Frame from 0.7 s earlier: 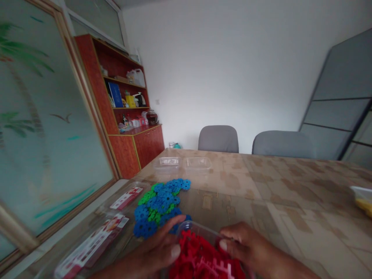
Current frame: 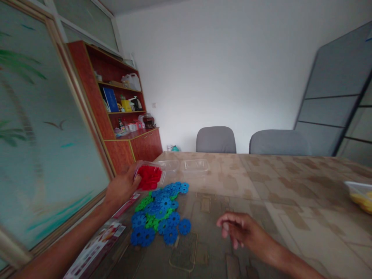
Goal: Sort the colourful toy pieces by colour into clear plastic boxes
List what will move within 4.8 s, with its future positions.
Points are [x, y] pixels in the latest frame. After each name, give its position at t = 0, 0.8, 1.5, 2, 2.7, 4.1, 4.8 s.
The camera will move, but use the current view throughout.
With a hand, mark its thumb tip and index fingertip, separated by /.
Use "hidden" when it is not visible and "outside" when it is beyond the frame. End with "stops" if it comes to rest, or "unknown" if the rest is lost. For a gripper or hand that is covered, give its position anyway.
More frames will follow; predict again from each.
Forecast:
clear plastic box: [149, 176] [154, 175] [161, 168] [165, 164] stops
red toy pieces: [149, 177] [175, 202] stops
clear plastic box: hidden hidden hidden outside outside [237, 264] [243, 273]
clear lid with red and white label: hidden hidden hidden outside outside [243, 264] [246, 278]
lime green toy gears: hidden hidden hidden outside outside [238, 277] outside
left hand: [138, 173]/[140, 163] [135, 186]/[141, 170] unknown
right hand: [221, 225]/[217, 230] [222, 232]/[219, 236] [224, 234]/[220, 237] [227, 230]/[223, 233] outside [232, 229]/[230, 236] [225, 240]/[225, 245]

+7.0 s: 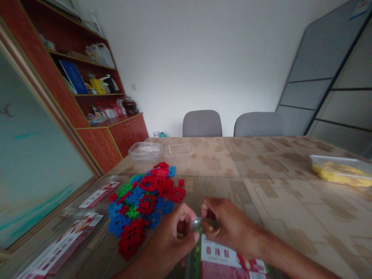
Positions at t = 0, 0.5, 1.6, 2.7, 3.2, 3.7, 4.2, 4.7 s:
clear plastic box: [223, 262] [223, 258] [222, 256] [226, 256] [234, 254] [229, 246] [225, 240] [222, 240]
clear lid with red and white label: [228, 258] [229, 256] [227, 256] [234, 252] [238, 254] hidden [89, 189] [84, 194]
lime green toy gears: [221, 266] [221, 261] hidden hidden hidden hidden [222, 244] [219, 246]
left hand: [197, 236]/[195, 231] [198, 233]/[194, 231] [201, 237]/[191, 238] [208, 248]/[203, 253] [206, 241]/[201, 252] [169, 214]/[178, 209] [76, 189]/[67, 186] [114, 202]/[120, 197]
right hand: [210, 226]/[207, 224] [204, 221]/[200, 223] [203, 220]/[204, 226] [206, 204]/[209, 215] [213, 201]/[215, 224] unknown

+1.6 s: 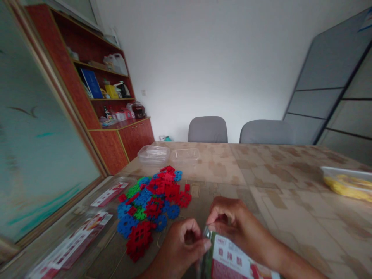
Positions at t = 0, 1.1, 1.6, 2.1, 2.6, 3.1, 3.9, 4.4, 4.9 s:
clear plastic box: [230, 265] [234, 265] [243, 262] [237, 254] [233, 248] [230, 248] [140, 171] [136, 170] [135, 162]
clear lid with red and white label: [238, 260] [246, 256] [247, 254] [232, 231] [106, 188] [108, 192] stops
lime green toy gears: hidden hidden hidden hidden [230, 251] [228, 252] [140, 172] [144, 181] [144, 190]
left hand: [208, 243]/[198, 244] [216, 255]/[210, 261] [215, 248]/[209, 258] [181, 216]/[187, 212] [90, 188]/[83, 184] [126, 202]/[130, 197] [121, 173]/[121, 157] [128, 182]/[128, 163] [127, 180]/[128, 160]
right hand: [210, 226]/[211, 232] [213, 210]/[217, 221] [222, 206]/[223, 231] unknown

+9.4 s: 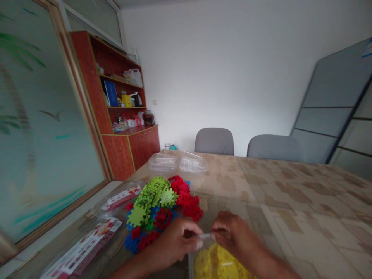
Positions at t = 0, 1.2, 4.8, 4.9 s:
clear box of yellow pieces: [222, 263] [231, 265] [230, 252] [231, 253]
plain translucent lid: [222, 257] [232, 259] [235, 243] [235, 244]
left hand: [203, 242]/[204, 242] [208, 236]/[201, 237] outside [267, 278]/outside
right hand: [219, 234]/[216, 242] [231, 230]/[224, 233] unknown

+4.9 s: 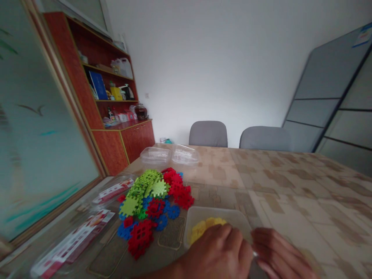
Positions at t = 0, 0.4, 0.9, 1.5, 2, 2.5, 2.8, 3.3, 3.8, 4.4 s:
clear box of yellow pieces: [212, 232] [213, 232] [213, 232] [215, 234] [214, 233] [213, 233] [212, 233] [218, 237] [221, 244] [221, 251]
plain translucent lid: [215, 225] [217, 224] [216, 224] [217, 226] [217, 225] [216, 224] [215, 225] [217, 229] [220, 237] [221, 245]
left hand: [247, 253]/[239, 256] [244, 251]/[239, 252] [239, 247]/[240, 247] [244, 253]/[241, 259] [239, 248]/[241, 254] [239, 249]/[241, 255] [241, 245]/[245, 251] [237, 249]/[232, 230] [243, 272]/[238, 226] [225, 271]/[230, 227]

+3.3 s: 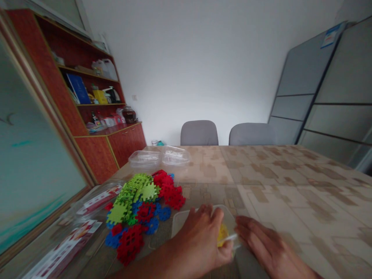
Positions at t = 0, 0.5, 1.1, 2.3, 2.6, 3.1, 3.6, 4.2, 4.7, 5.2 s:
clear box of yellow pieces: [207, 232] [210, 239] [210, 245] [226, 256] [228, 256] [227, 255] [223, 248] [222, 247] [224, 246] [222, 244]
plain translucent lid: [206, 225] [208, 232] [210, 239] [227, 250] [230, 250] [229, 249] [222, 242] [221, 241] [226, 237] [226, 233]
left hand: [225, 241]/[220, 224] [230, 262]/[225, 219] [214, 264]/[218, 221] outside/[220, 228] [219, 277]/[221, 224] outside/[222, 221] outside/[229, 212] outside/[231, 216] [246, 277]/[231, 225] [240, 263]/[231, 221]
right hand: [254, 242]/[237, 235] [247, 248]/[234, 237] [235, 243]/[230, 231] [245, 228]/[230, 221] [230, 227]/[233, 228] [228, 225]/[230, 225] [230, 211]/[235, 218] [231, 212]/[235, 215] [230, 206]/[235, 214] [239, 215]/[233, 213]

